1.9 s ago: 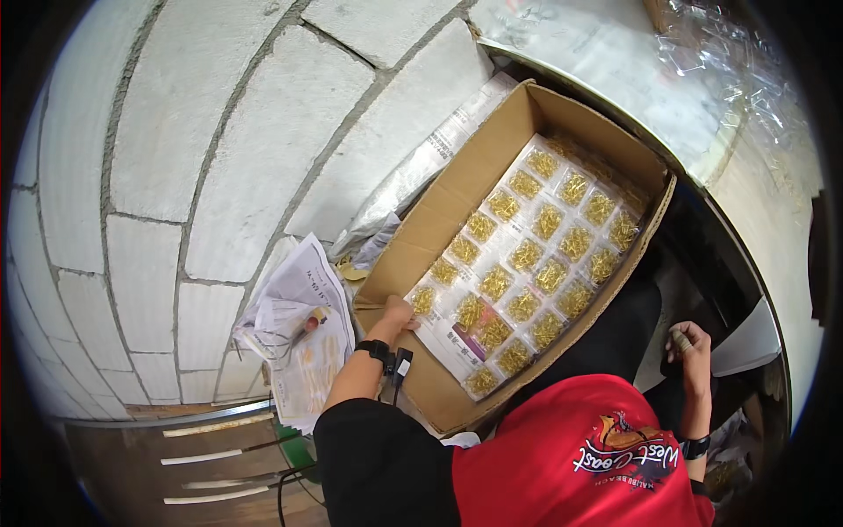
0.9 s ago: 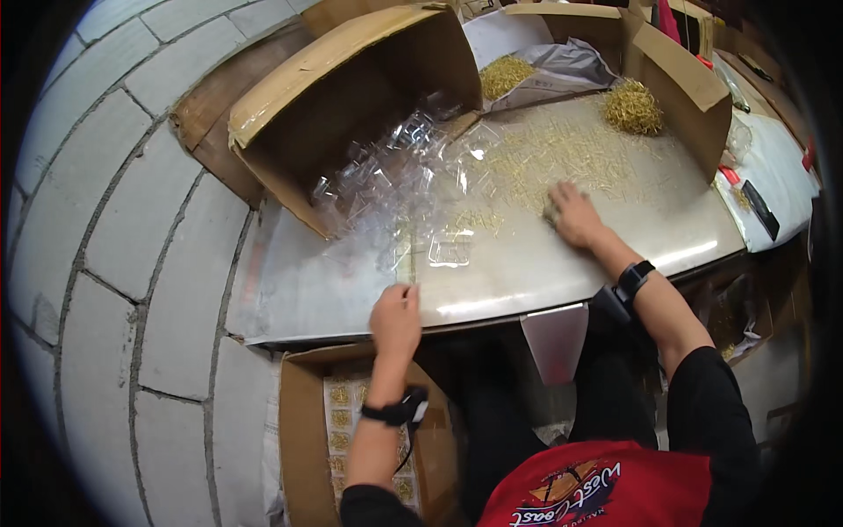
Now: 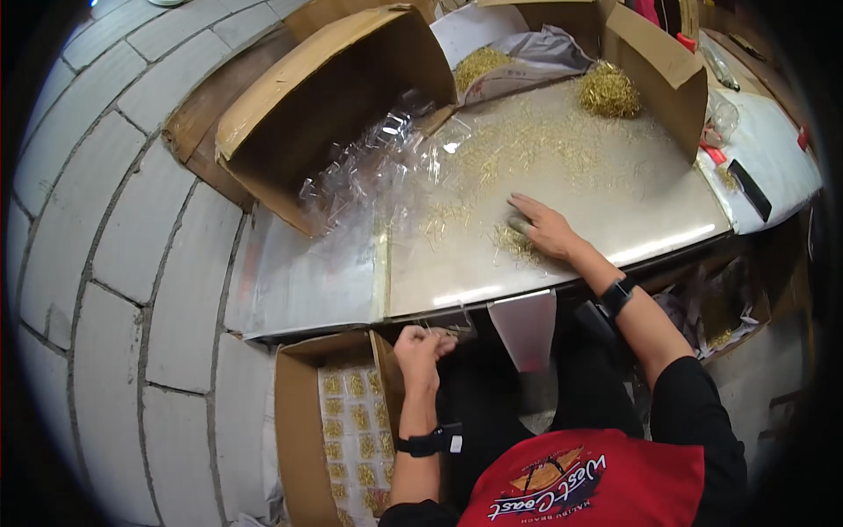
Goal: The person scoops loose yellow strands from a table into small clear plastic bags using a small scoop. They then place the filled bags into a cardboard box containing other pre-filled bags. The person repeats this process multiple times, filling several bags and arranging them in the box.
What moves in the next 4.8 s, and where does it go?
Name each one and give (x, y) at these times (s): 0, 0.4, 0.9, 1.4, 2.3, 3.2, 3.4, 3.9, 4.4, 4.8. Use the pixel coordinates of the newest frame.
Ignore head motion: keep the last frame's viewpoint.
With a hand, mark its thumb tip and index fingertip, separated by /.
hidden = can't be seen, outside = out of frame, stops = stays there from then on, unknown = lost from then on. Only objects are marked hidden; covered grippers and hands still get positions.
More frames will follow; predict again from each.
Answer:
clear plastic pack of gold pins: (447, 327) (504, 384) (535, 378) (526, 378) (508, 391) (527, 392) (514, 398) (504, 394) (504, 391) (496, 392)
left hand: (434, 335)/(430, 331) (495, 388)/(496, 374) (525, 386)/(529, 363) (512, 360)/(529, 353) (501, 379)/(504, 376) (508, 369)/(527, 375) (496, 378)/(512, 382) (482, 371)/(502, 371) (482, 372)/(501, 371) (484, 384)/(490, 379)
right hand: (507, 225)/(504, 209) (505, 229)/(497, 216) (542, 335)/(526, 315) (531, 383)/(520, 370) (489, 250)/(470, 232) (569, 369)/(556, 358) (552, 381)/(540, 366) (530, 397)/(514, 380) (511, 372)/(509, 366) (444, 252)/(437, 239)

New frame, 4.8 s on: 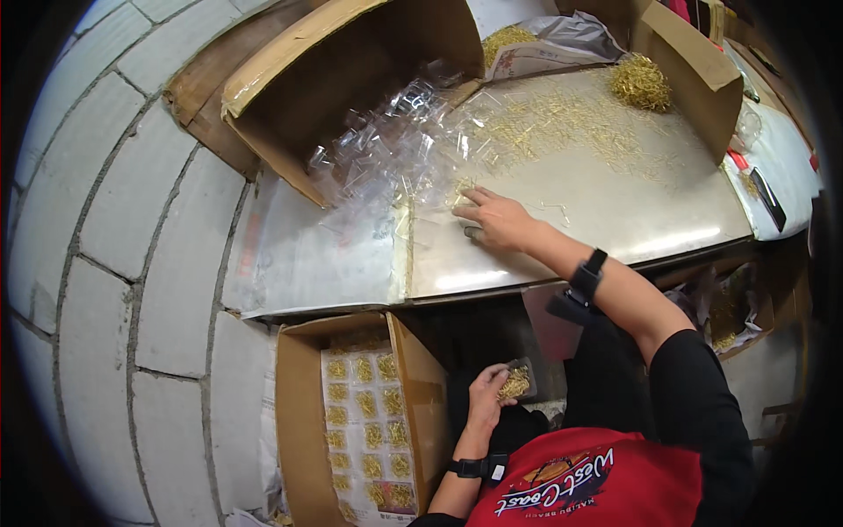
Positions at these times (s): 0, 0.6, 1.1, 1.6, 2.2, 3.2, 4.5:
clear plastic pack of gold pins: (515, 381) (546, 374) (551, 380) (538, 385) (529, 374) (505, 369) (506, 387)
left hand: (504, 372)/(508, 367) (527, 352)/(541, 354) (536, 358)/(551, 362) (518, 363)/(533, 361) (518, 357)/(529, 352) (474, 373)/(489, 356) (483, 372)/(498, 360)
right hand: (473, 229)/(466, 215) (533, 250)/(523, 229) (601, 345)/(592, 332) (556, 373)/(549, 360) (556, 392)/(540, 363) (517, 415)/(494, 386) (525, 396)/(511, 380)

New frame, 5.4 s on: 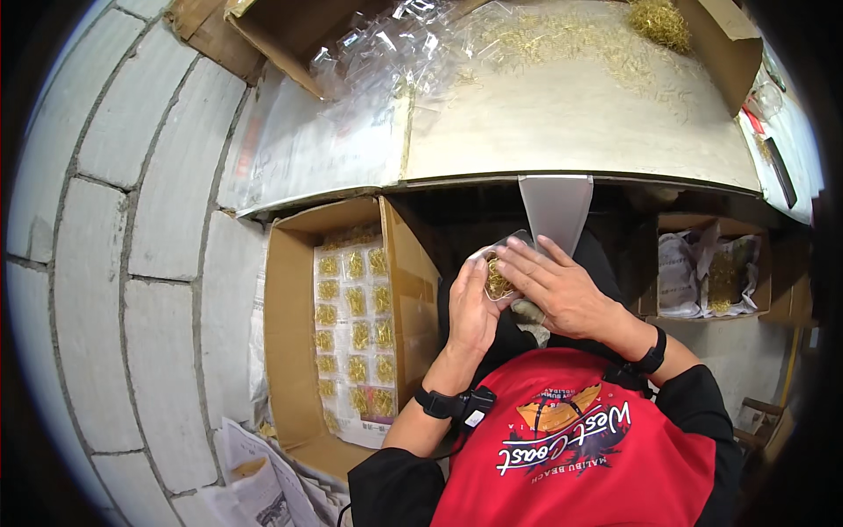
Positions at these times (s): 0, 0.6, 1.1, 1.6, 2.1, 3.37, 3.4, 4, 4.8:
clear plastic pack of gold pins: (502, 270) (513, 274) (522, 277) (459, 280) (375, 307) (336, 386) (341, 393) (397, 430) (362, 396)
left hand: (479, 262)/(495, 249) (478, 258)/(516, 246) (472, 254)/(511, 252) (430, 270)/(443, 262) (354, 315)/(358, 294) (311, 385)/(321, 377) (316, 390)/(324, 383) (375, 434)/(377, 430) (319, 355)/(322, 349)
right hand: (518, 304)/(504, 262) (498, 281)/(476, 222) (537, 219)/(531, 183) (546, 253)/(533, 232) (506, 278)/(484, 258) (511, 273)/(485, 257) (521, 268)/(498, 253) (551, 288)/(532, 275) (607, 169)/(604, 141)

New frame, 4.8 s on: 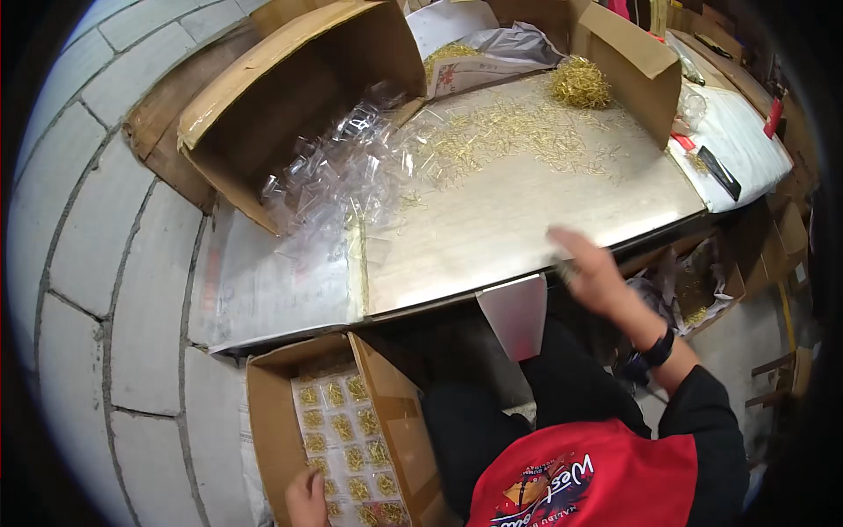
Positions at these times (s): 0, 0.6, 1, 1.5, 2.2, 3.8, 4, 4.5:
clear plastic pack of gold pins: hidden (384, 251) (419, 341) (526, 374) (525, 381) (526, 370) (529, 377) (506, 388)
left hand: (319, 479)/(320, 473) (368, 253)/(357, 259) (416, 356)/(399, 337) (507, 348)/(526, 346) (505, 363)/(524, 362) (505, 350)/(521, 345) (506, 361)/(525, 360) (493, 368)/(502, 361)
right hand: (561, 261)/(555, 236) (523, 216)/(520, 190) (533, 206)/(542, 182) (497, 277)/(488, 252) (544, 380)/(524, 369) (527, 330)/(517, 310) (564, 351)/(556, 340) (524, 388)/(509, 364)

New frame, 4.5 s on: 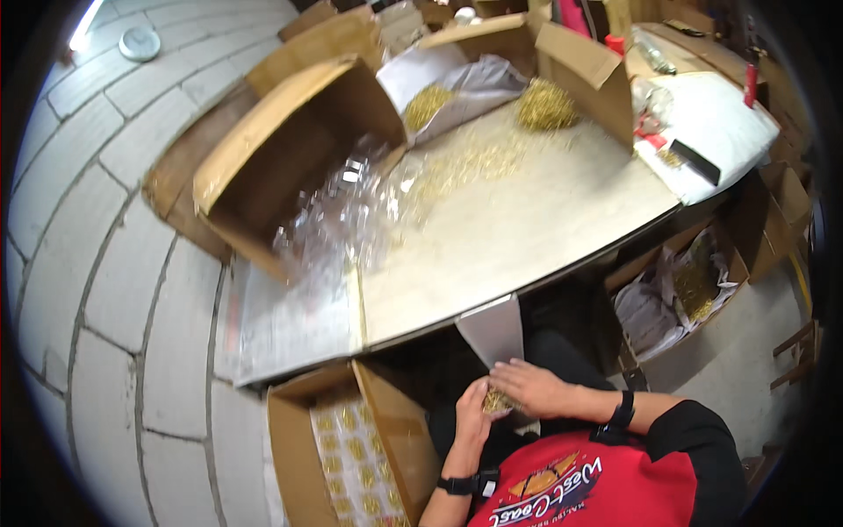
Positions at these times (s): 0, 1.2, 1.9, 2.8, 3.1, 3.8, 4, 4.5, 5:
clear plastic pack of gold pins: (497, 401) (504, 385) (495, 381) (498, 365) (495, 367) (472, 379) (441, 376) (349, 477) outside
left hand: (484, 384)/(493, 377) (493, 378)/(492, 369) (478, 375)/(482, 371) (469, 366)/(481, 360) (469, 363)/(481, 357) (449, 365)/(468, 358) (403, 372)/(429, 360) (319, 477)/(330, 464) outside
right hand: (511, 399)/(494, 378) (511, 363)/(507, 350) (512, 382)/(500, 352) (501, 407)/(480, 387) (506, 406)/(484, 389) (503, 398)/(485, 378) (539, 357)/(524, 339) (529, 354)/(501, 342) (503, 380)/(479, 375)

